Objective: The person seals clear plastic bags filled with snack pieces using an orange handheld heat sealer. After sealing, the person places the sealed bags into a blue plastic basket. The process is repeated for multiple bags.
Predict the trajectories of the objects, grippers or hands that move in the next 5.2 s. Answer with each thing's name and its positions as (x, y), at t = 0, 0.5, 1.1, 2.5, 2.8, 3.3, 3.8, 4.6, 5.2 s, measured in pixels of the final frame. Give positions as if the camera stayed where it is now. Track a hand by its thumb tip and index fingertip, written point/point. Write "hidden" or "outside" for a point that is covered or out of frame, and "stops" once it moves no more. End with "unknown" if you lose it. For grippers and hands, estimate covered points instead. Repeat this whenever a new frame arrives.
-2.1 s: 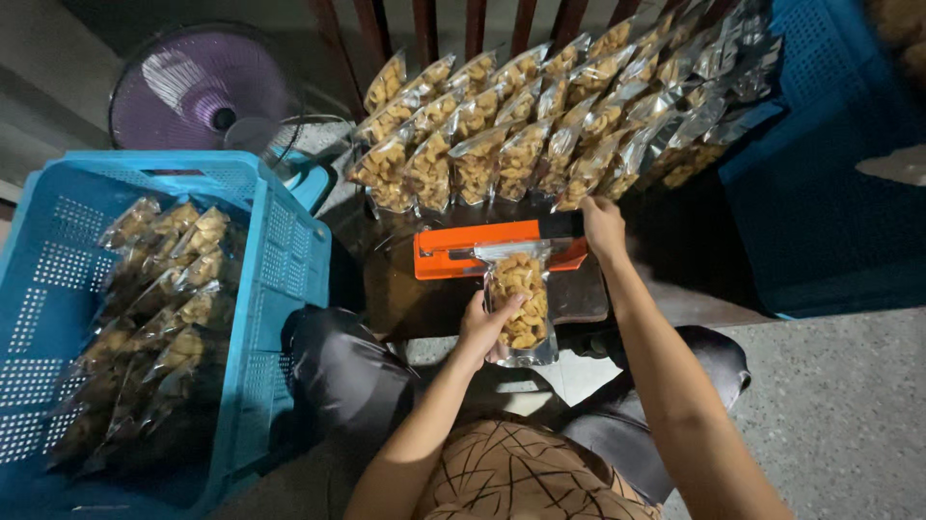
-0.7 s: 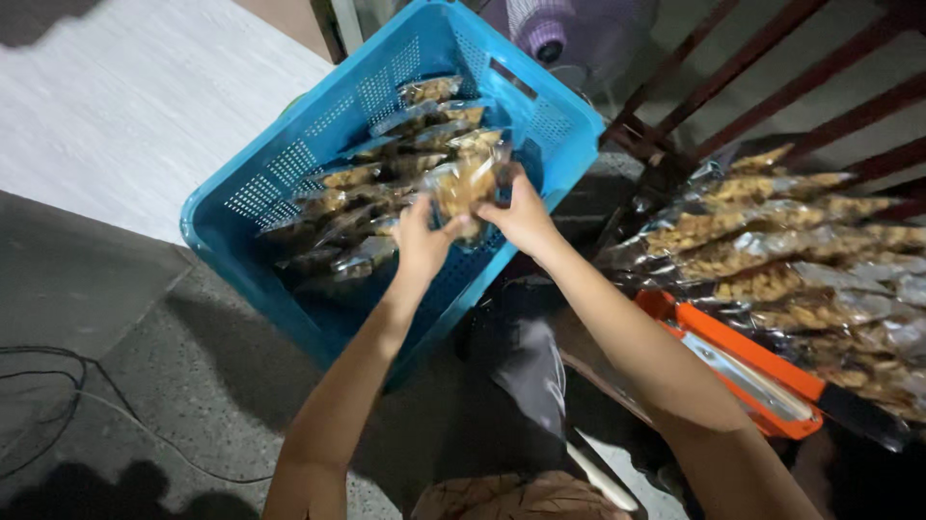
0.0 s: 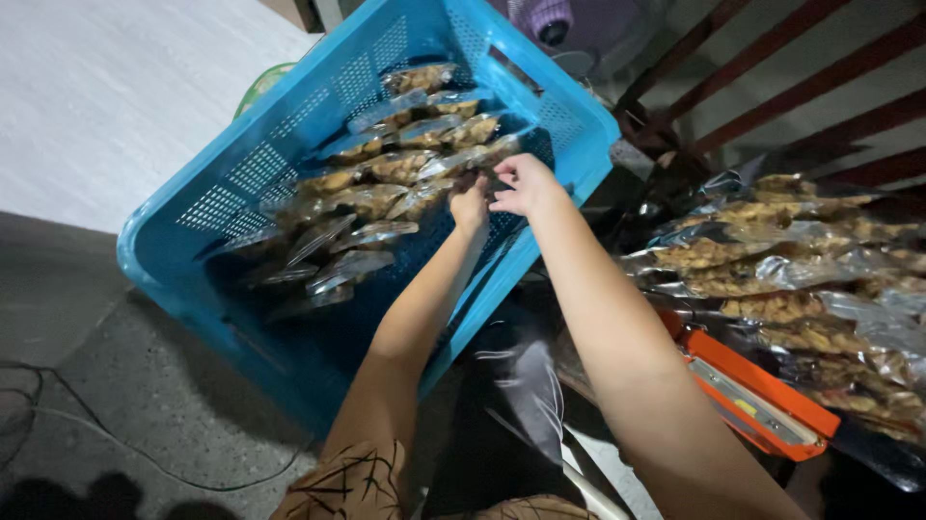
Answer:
orange heat sealer with black handle: (750, 393) (750, 393) (750, 393) (717, 377) (711, 376) (707, 375) (698, 368) (703, 369) (705, 371)
clear bag of snack pieces: (482, 163) (491, 155) (495, 143) stops
clear bag of snack pieces: hidden hidden outside (720, 457) stops
left hand: (483, 173)/(480, 166) (524, 202)/(530, 195) outside (724, 444)/(728, 431) (730, 447)/(737, 437) (740, 437)/(747, 423) (732, 442)/(737, 432) stops
right hand: (499, 164)/(495, 164) (774, 361)/(760, 345) outside (885, 423)/(876, 424) (867, 423)/(843, 417) (870, 425)/(843, 419) (855, 425)/(832, 418) (867, 433)/(839, 429) (873, 436)/(839, 435)

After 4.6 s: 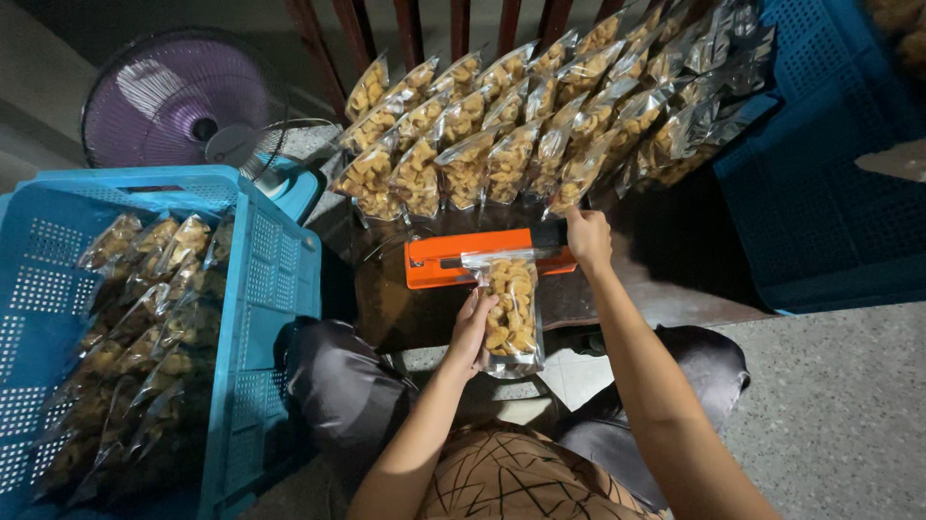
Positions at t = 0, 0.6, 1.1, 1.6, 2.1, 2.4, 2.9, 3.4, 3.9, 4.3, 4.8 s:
clear bag of snack pieces: (509, 312) (511, 312) (511, 312) (510, 312) (510, 309) (508, 306) (474, 359) (113, 372) (245, 290) (250, 280) (243, 311)
left hand: (493, 298)/(501, 285) (495, 297)/(503, 285) (495, 298)/(502, 287) (494, 297)/(502, 286) (492, 296)/(497, 281) (489, 291)/(502, 283) (461, 361)/(449, 332) (127, 400)/(109, 386) (225, 326)/(208, 317) (268, 296)/(220, 305) (252, 347)/(221, 347)
right hand: (572, 207)/(571, 216) (572, 207)/(571, 221) (571, 207)/(571, 217) (571, 208)/(570, 218) (570, 208)/(573, 209) (578, 191)/(585, 188) (486, 360)/(483, 337) (150, 386)/(114, 337) (250, 354)/(234, 332) (443, 363)/(437, 349) (434, 374)/(428, 359)

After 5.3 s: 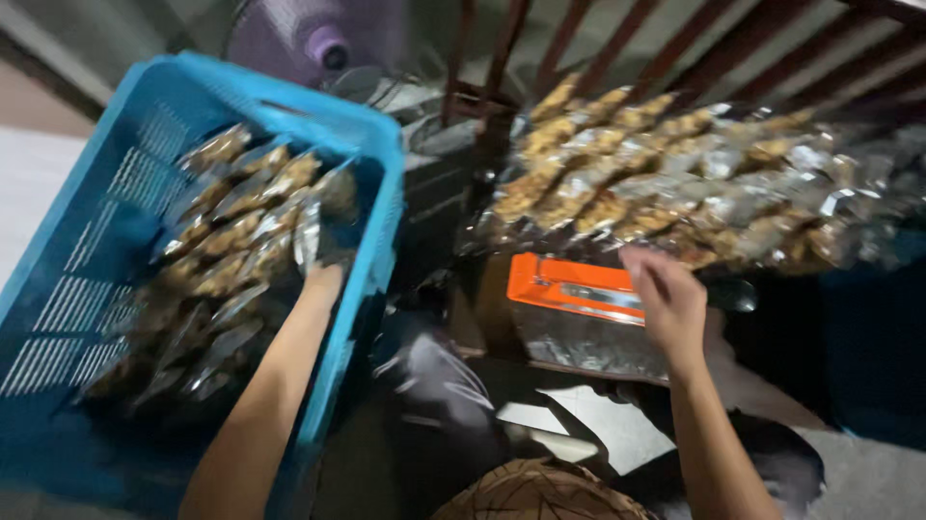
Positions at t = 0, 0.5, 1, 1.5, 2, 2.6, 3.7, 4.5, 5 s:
clear bag of snack pieces: hidden (761, 224) (900, 245) (614, 358) (615, 336) (605, 338) stops
left hand: (317, 249)/(302, 228) (750, 256)/(746, 229) (880, 237)/outside (654, 402)/(618, 342) (639, 372)/(613, 331) (628, 369)/(601, 327) stops
right hand: (638, 272)/(634, 258) (800, 239)/(798, 205) (924, 271)/outside (659, 388)/(648, 372) (731, 242)/(718, 246) (699, 255)/(691, 256) (703, 262)/(695, 262) stops

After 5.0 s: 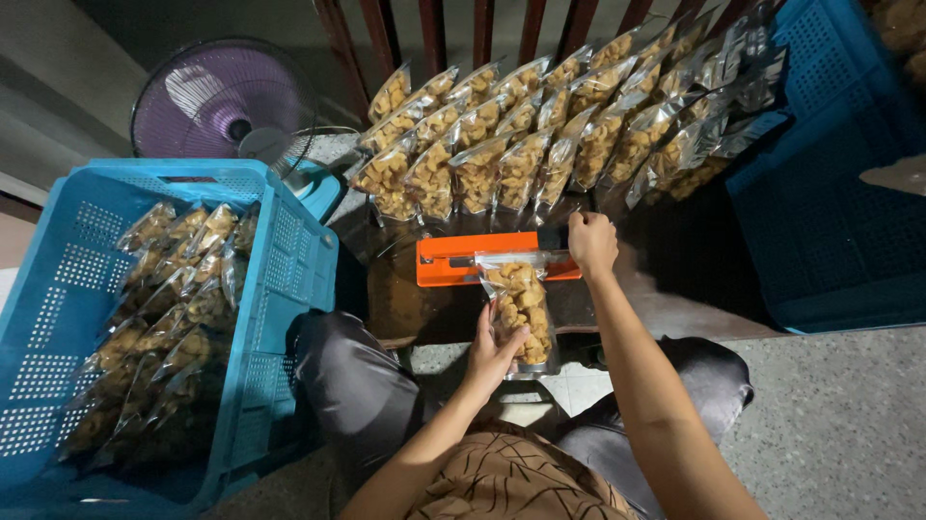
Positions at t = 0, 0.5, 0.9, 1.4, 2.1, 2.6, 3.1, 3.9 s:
clear bag of snack pieces: (521, 313) (521, 312) (520, 316) (473, 348) (199, 285) (219, 335) (251, 322) (238, 315)
left hand: (526, 330)/(495, 298) (527, 328)/(500, 298) (518, 332)/(503, 305) (470, 404)/(433, 337) (195, 337)/(133, 322) (243, 336)/(212, 344) (279, 319)/(252, 324) (261, 317)/(223, 329)
right hand: (576, 214)/(577, 223) (577, 213)/(580, 214) (579, 192)/(579, 179) (485, 381)/(486, 343) (237, 325)/(229, 265) (249, 332)/(257, 314) (270, 324)/(266, 298) (266, 328)/(268, 307)

